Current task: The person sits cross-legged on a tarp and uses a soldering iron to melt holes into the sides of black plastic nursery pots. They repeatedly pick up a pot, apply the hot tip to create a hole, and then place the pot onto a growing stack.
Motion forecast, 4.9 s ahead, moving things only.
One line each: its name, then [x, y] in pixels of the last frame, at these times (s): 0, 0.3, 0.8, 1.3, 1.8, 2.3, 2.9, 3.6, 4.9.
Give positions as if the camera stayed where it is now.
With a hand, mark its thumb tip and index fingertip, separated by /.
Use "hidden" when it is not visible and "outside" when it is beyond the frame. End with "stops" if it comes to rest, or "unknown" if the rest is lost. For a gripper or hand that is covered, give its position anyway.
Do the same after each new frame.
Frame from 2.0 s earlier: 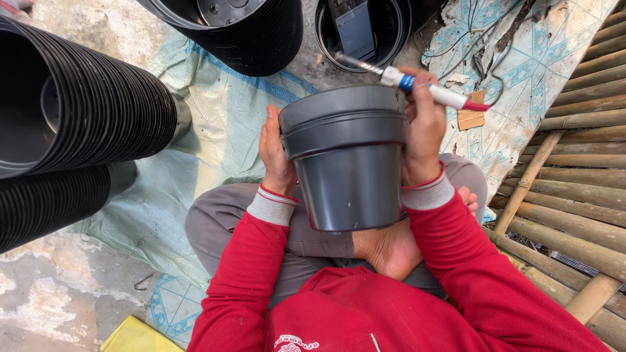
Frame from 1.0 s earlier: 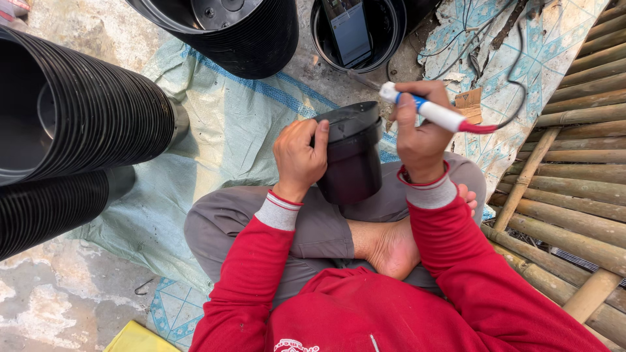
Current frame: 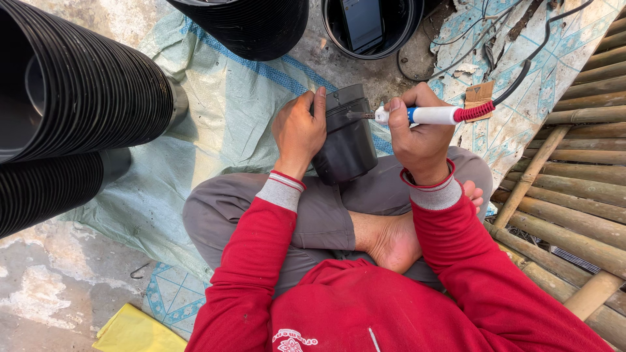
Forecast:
white and blue soldering iron: [419, 115] [414, 115] [400, 121] [395, 121] [446, 126] [553, 87] [544, 93] [536, 93] [530, 89]
black plastic nursery pot: [341, 135] [341, 136] [341, 138] [342, 139] [345, 136] [296, 163] outside outside outside
left hand: [324, 90]/[315, 114] [323, 90]/[314, 112] [324, 93]/[315, 115] [326, 94]/[316, 119] [328, 95]/[315, 116] [226, 148]/[249, 123] outside [107, 112]/[81, 96] outside
right hand: [395, 98]/[397, 110] [390, 99]/[393, 110] [372, 106]/[383, 118] [367, 108]/[380, 120] [425, 105]/[423, 113] [581, 67]/[553, 83] [568, 70]/[548, 87] [560, 70]/[535, 90] [552, 65]/[532, 87]

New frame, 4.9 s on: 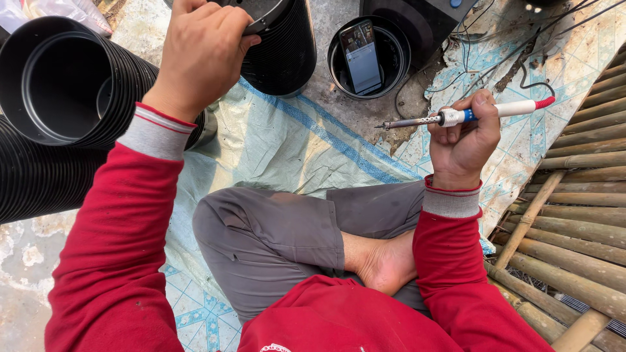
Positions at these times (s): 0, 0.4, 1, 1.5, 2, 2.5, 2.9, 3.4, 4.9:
white and blue soldering iron: [469, 114] [471, 112] [456, 127] [480, 100] [447, 121] [412, 132] [391, 134] [389, 133] [369, 137]
black plastic nursery pot: [240, 12] [231, 7] [350, 140] [351, 165] [346, 163] [337, 154] [331, 151] stops
left hand: [252, 40]/[240, 40] [203, 17]/[191, 10] [332, 187]/[305, 157] [343, 169]/[343, 132] [344, 132]/[333, 143] [325, 119]/[319, 134] stops
right hand: [483, 96]/[470, 113] [487, 94]/[471, 108] [484, 134]/[466, 115] [496, 97]/[475, 90] [430, 103]/[428, 115] [395, 115]/[396, 126] [374, 119]/[377, 130] [372, 119]/[375, 129] [352, 126]/[361, 134]

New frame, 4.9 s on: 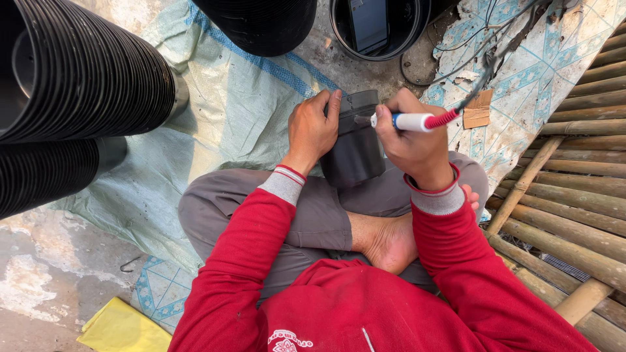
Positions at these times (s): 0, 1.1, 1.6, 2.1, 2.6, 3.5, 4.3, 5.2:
white and blue soldering iron: [405, 121] [450, 91] [470, 98] [437, 116] [423, 119] [410, 120] [401, 119] [436, 79]
black plastic nursery pot: [350, 139] [372, 154] [357, 148] [352, 138] [349, 137] [347, 139] [349, 141] [359, 154]
left hand: [340, 92]/[328, 112] [358, 144]/[349, 129] [345, 103]/[337, 115] [336, 89]/[335, 97] [334, 89]/[332, 96] [335, 90]/[332, 98] [337, 92]/[334, 100] [274, 87]/[304, 94]
right hand: [384, 108]/[394, 118] [446, 77]/[437, 77] [454, 81]/[447, 84] [418, 102]/[414, 106] [402, 107]/[400, 111] [386, 110]/[390, 116] [375, 112]/[384, 117] [461, 65]/[431, 64]

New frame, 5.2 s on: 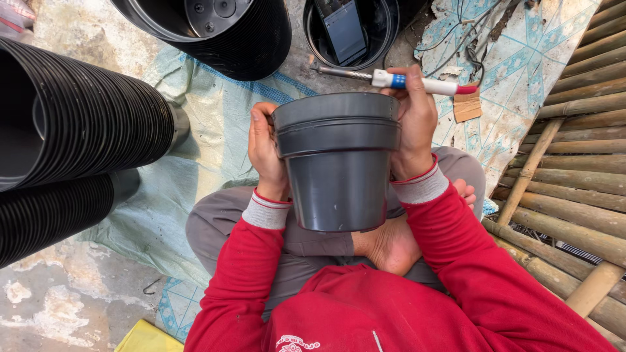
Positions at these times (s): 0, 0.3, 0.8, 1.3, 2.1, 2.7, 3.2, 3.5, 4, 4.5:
white and blue soldering iron: [401, 82] [416, 94] [422, 104] [396, 123] [380, 127] [369, 132] [362, 131] [486, 106] [503, 75] [486, 79]
black plastic nursery pot: [338, 160] [343, 153] [341, 152] [334, 145] [330, 144] [330, 148] [330, 149] [333, 145] [182, 189] outside
left hand: [252, 109]/[280, 112] [293, 152]/[303, 111] [321, 116]/[314, 134] [313, 103]/[310, 122] [311, 102]/[309, 125] [312, 105]/[309, 125] [313, 105]/[310, 126] [296, 109]/[298, 122] [71, 251]/[110, 206] outside
right hand: [421, 67]/[396, 69] [402, 80]/[397, 83] [403, 90]/[400, 93] [376, 114]/[374, 118] [359, 118]/[360, 123] [345, 123]/[351, 128] [342, 126]/[347, 129] [465, 90]/[455, 95] [521, 60]/[501, 72] [500, 63]/[481, 74]

